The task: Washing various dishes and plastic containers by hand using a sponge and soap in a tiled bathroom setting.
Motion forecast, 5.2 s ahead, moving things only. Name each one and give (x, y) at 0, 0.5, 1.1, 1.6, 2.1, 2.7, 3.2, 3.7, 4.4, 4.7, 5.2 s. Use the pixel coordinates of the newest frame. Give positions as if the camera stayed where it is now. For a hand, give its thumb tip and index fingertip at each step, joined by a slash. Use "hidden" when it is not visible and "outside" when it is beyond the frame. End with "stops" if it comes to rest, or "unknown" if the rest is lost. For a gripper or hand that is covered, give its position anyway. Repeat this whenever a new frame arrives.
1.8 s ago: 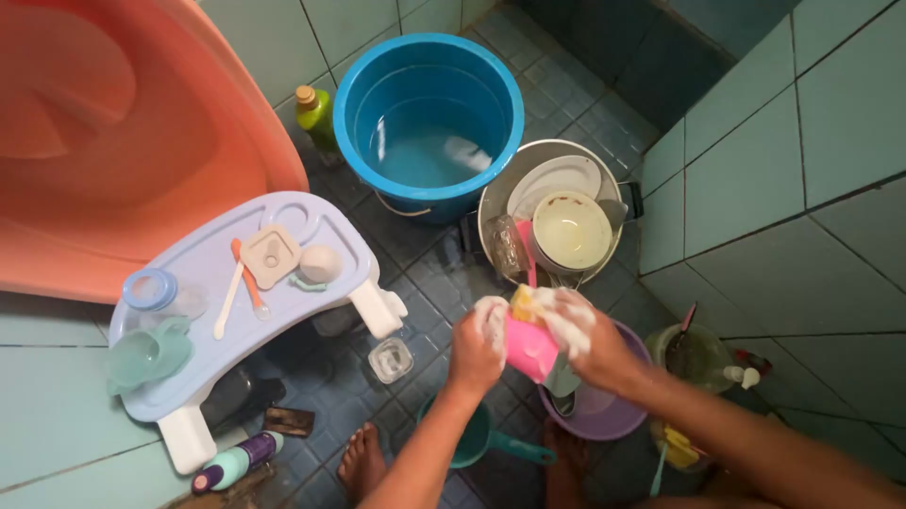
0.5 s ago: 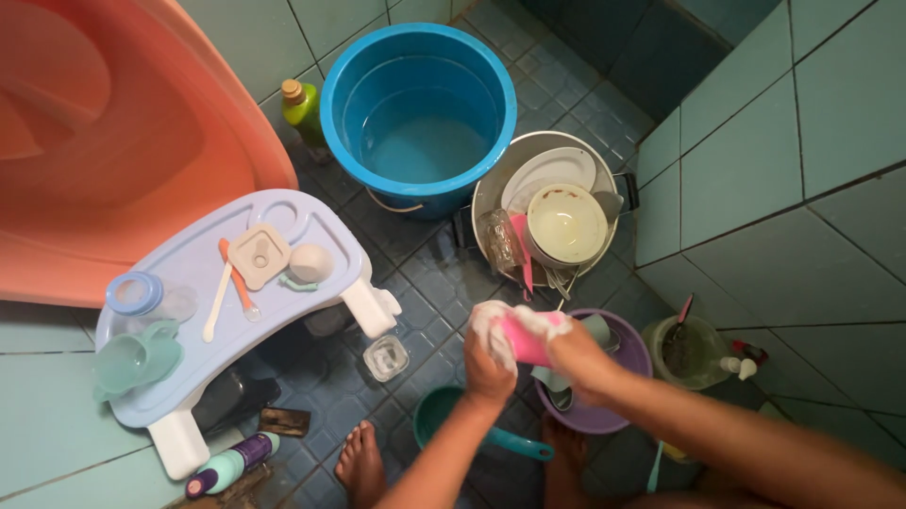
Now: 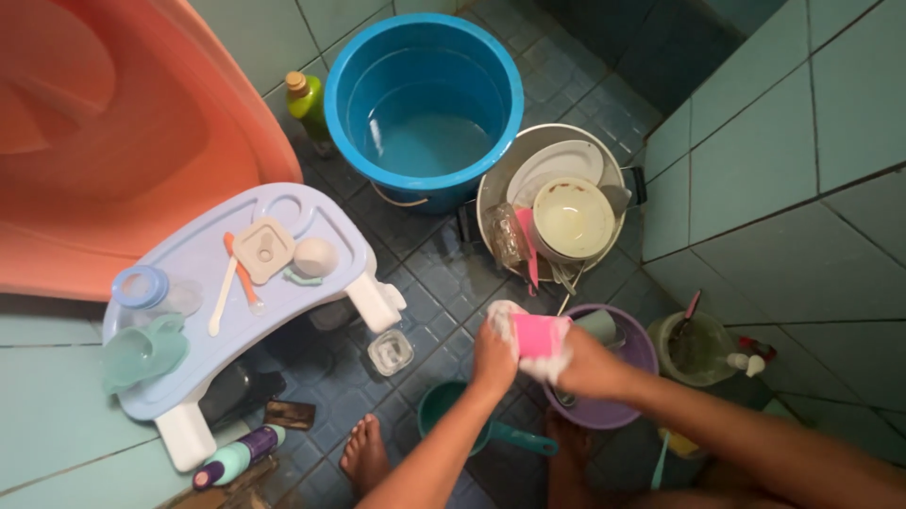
small pink plastic cup: (535, 335) (537, 325) (551, 368) (471, 325) (431, 324) stops
yellow sponge: hidden hidden hidden (570, 309) (627, 328) (641, 424) (636, 416) (587, 419) (578, 336) (581, 323) (620, 366)
pale blue-green silicone bib: (592, 332) (592, 332) (592, 332) (592, 332) (592, 332) (585, 330) (607, 313) (556, 321) (520, 345) (515, 339) (527, 311)
left hand: (512, 317)/(517, 313) (505, 301)/(526, 307) (567, 367)/(573, 327) (481, 349)/(465, 302) (438, 353)/(426, 303) (546, 357)/(547, 353) (570, 342)/(573, 336) (517, 329)/(521, 328) (463, 312)/(472, 310) (461, 300)/(468, 296) (477, 321)/(483, 336)
right hand: (522, 364)/(509, 342) (529, 359)/(528, 336) (544, 367)/(540, 333) (586, 300)/(575, 301) (635, 313)/(624, 310) (630, 398)/(618, 386) (623, 394)/(611, 366) (564, 408)/(584, 390) (536, 306)/(537, 319) (538, 293)/(541, 309) (586, 337)/(577, 319)

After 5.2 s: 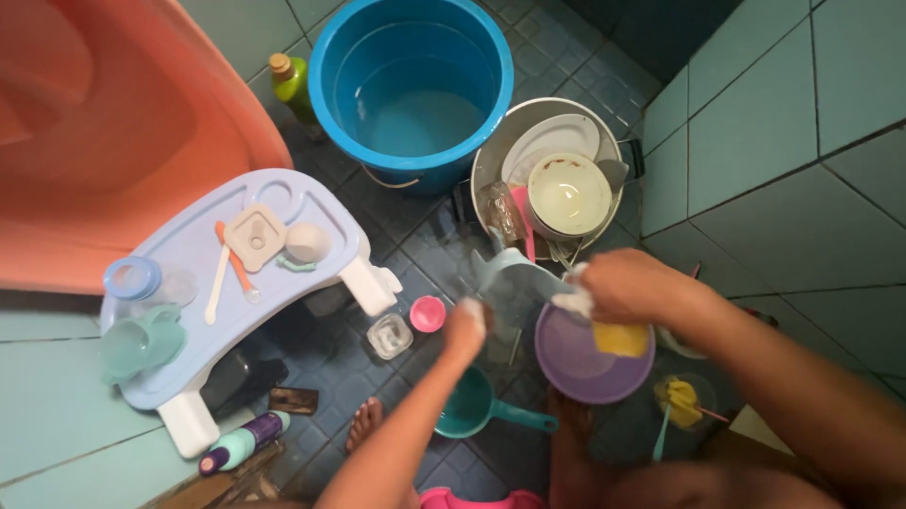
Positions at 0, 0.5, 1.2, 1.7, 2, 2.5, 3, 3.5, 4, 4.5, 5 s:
yellow sponge: (620, 336) (682, 388) (632, 366) (605, 353) (510, 298) (514, 277) (502, 265) (506, 314) (503, 320) (515, 311) (613, 294)
pale blue-green silicone bib: (521, 283) (606, 316) (581, 326) (579, 357) (589, 360) stops
small pale green utensil: hidden hidden (501, 332) (428, 370) (491, 301) (490, 286) (482, 288) (488, 275) (481, 277) (446, 287) hidden
left hand: (477, 298)/(484, 313) (510, 337)/(509, 340) (500, 342)/(492, 339) (423, 391)/(421, 379) (491, 316)/(487, 305) (493, 293)/(491, 286) (489, 288)/(482, 281) (486, 273)/(493, 261) (472, 261)/(477, 258) (436, 280)/(431, 275) (485, 321)/(474, 298)
right hand: (585, 309)/(576, 292) (625, 355)/(638, 350) (611, 368)/(616, 365) (603, 339)/(591, 330) (517, 286)/(504, 277) (518, 250)/(510, 260) (518, 252)/(506, 260) (503, 296)/(501, 290) (505, 308)/(497, 301) (518, 326)/(513, 308) (614, 302)/(610, 284)

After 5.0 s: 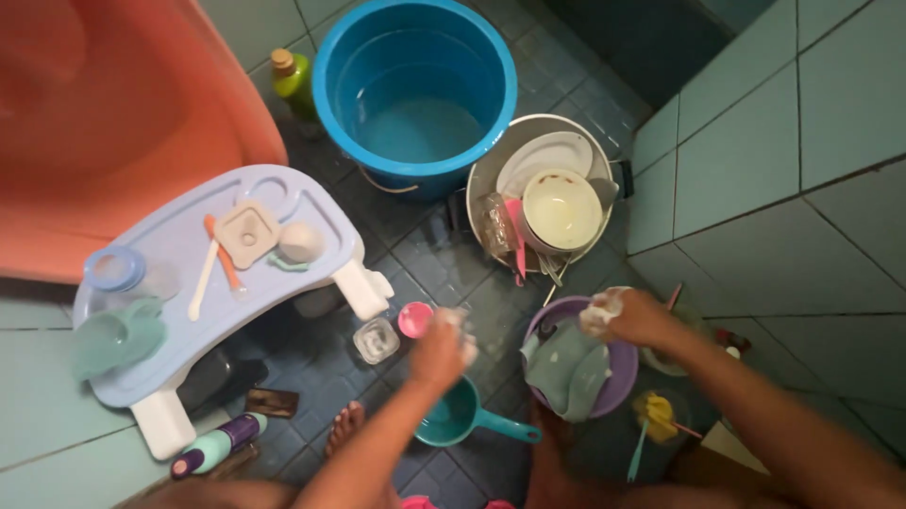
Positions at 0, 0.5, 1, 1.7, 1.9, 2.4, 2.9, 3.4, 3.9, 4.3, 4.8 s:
yellow sponge: (596, 318) (658, 359) (639, 367) (570, 367) (566, 358) (567, 274) (530, 291) (518, 293) (524, 339) (515, 323) (505, 302)
pale blue-green silicone bib: (569, 369) (561, 369) (563, 360) (518, 331) (503, 310) (502, 311) (507, 322) (502, 323) (502, 314) (527, 303) (495, 338)
left hand: (469, 337)/(460, 313) (556, 403)/(555, 404) (529, 359)/(511, 352) (471, 337)/(454, 326) (496, 354)/(490, 336) (500, 369)/(503, 367) (523, 372)/(520, 366) (511, 360)/(519, 339) (473, 304)/(476, 275) (513, 322)/(471, 291) (466, 326)/(465, 297)
right hand: (597, 326)/(594, 307) (660, 337)/(654, 335) (627, 345)/(622, 339) (561, 338)/(557, 340) (555, 321)/(555, 326) (581, 268)/(570, 255) (541, 318)/(519, 290) (523, 336)/(495, 321) (526, 405)/(512, 342) (509, 371)/(502, 329) (520, 349)/(496, 303)

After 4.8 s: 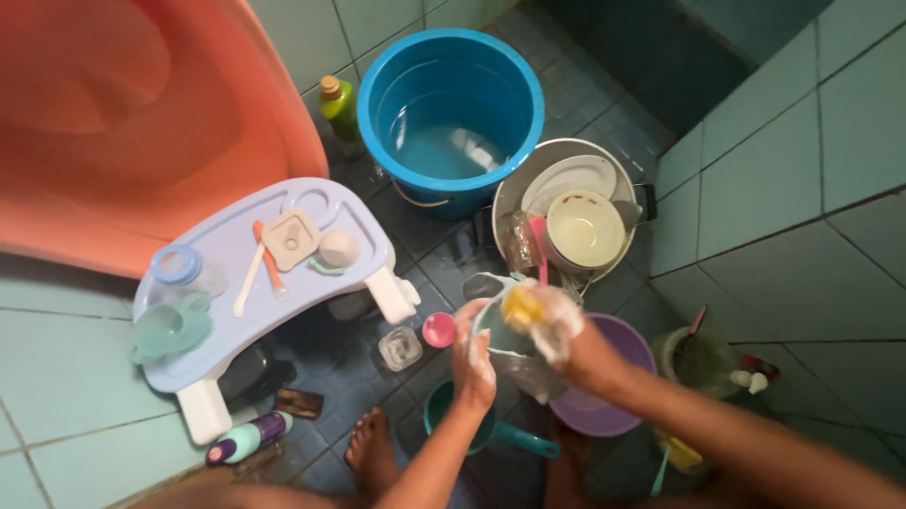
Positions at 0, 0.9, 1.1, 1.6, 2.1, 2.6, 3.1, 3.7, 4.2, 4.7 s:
yellow sponge: (522, 308) (527, 354) (528, 346) (529, 345) (530, 344) (531, 344) (511, 332) (506, 323) (577, 272) (531, 358)
pale blue-green silicone bib: (512, 339) (524, 330) (528, 317) (529, 303) (519, 303) (511, 276) (497, 289) (522, 291) (498, 302) (511, 300)
left hand: (484, 331)/(484, 304) (486, 307)/(502, 289) (505, 305)/(508, 278) (541, 332)/(478, 294) (484, 293)/(469, 266) (491, 284)/(469, 234) (443, 282)/(472, 247) (481, 288)/(475, 254) (447, 289)/(472, 266) (485, 299)/(466, 272)
right hand: (535, 355)/(514, 309) (537, 391)/(523, 382) (541, 389)/(516, 368) (525, 341)/(515, 304) (526, 395)/(514, 391) (567, 374)/(524, 349) (527, 358)/(494, 342) (528, 351)/(499, 319) (595, 280)/(583, 255) (529, 376)/(511, 354)

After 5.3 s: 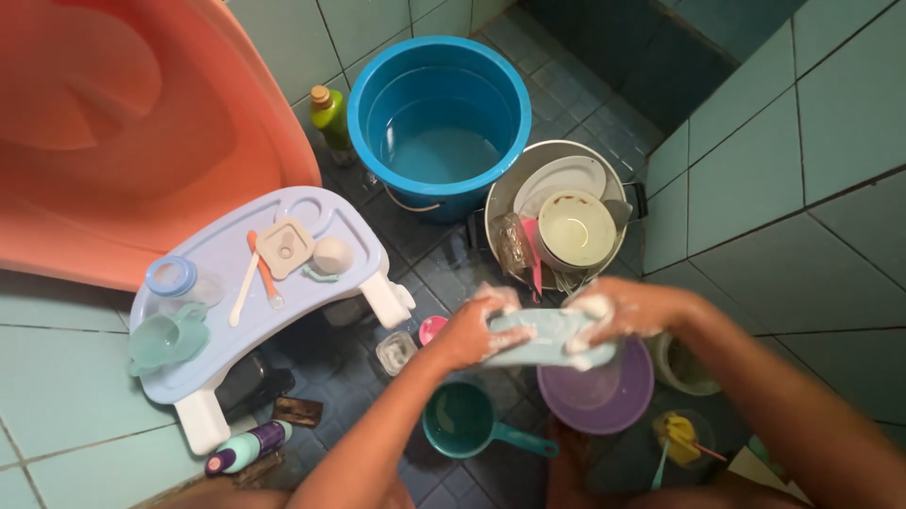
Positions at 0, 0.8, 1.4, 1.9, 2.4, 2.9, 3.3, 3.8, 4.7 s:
yellow sponge: (530, 318) (535, 261) (557, 294) (606, 227) (595, 253) (610, 245) (528, 258) (509, 315) (564, 244)
pale blue-green silicone bib: (546, 338) (516, 285) (538, 281) (538, 297) (510, 297) (527, 290) (523, 321) (534, 263) (521, 311)
left hand: (526, 335)/(511, 315) (509, 306)/(516, 288) (505, 311)/(511, 292) (497, 303)/(507, 293) (456, 275)/(481, 261) (490, 310)/(484, 280) (515, 323)/(523, 298) (523, 343)/(533, 320) (504, 300)/(513, 272)
right hand: (579, 355)/(561, 342) (542, 282)/(532, 252) (569, 301)/(552, 276) (613, 235)/(599, 213) (558, 282)/(563, 253) (582, 261)/(588, 250) (550, 263)/(547, 249) (519, 339)/(500, 313) (563, 278)/(575, 241)

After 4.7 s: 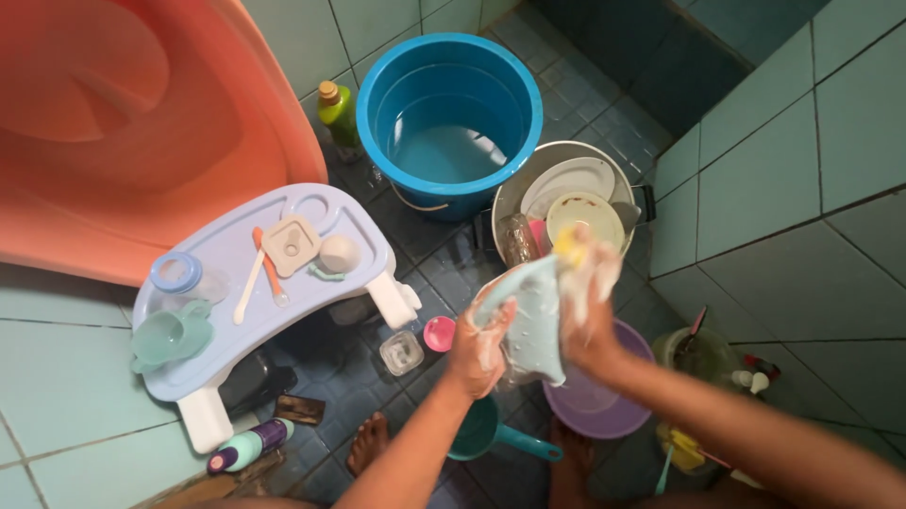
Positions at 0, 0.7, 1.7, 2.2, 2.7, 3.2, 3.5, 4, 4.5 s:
yellow sponge: (572, 247) (498, 343) (619, 231) (541, 277) (524, 290) (577, 290) (549, 345) (518, 368) (514, 366)
pale blue-green silicone bib: (528, 314) (517, 275) (520, 286) (502, 286) (495, 277) (519, 350) (492, 389) (538, 300) (523, 304)
left hand: (511, 303)/(521, 275) (462, 287)/(510, 274) (498, 312)/(532, 305) (483, 291)/(529, 278) (475, 291)/(510, 268) (515, 352)/(517, 357) (514, 345)/(520, 339) (522, 308)/(501, 303) (509, 319)/(522, 321)
right hand: (570, 282)/(582, 245) (515, 371)/(488, 340) (596, 260)/(613, 222) (534, 314)/(533, 275) (530, 313)/(528, 275) (565, 316)/(570, 243) (553, 373)/(520, 339) (533, 377)/(530, 363) (541, 384)/(534, 369)

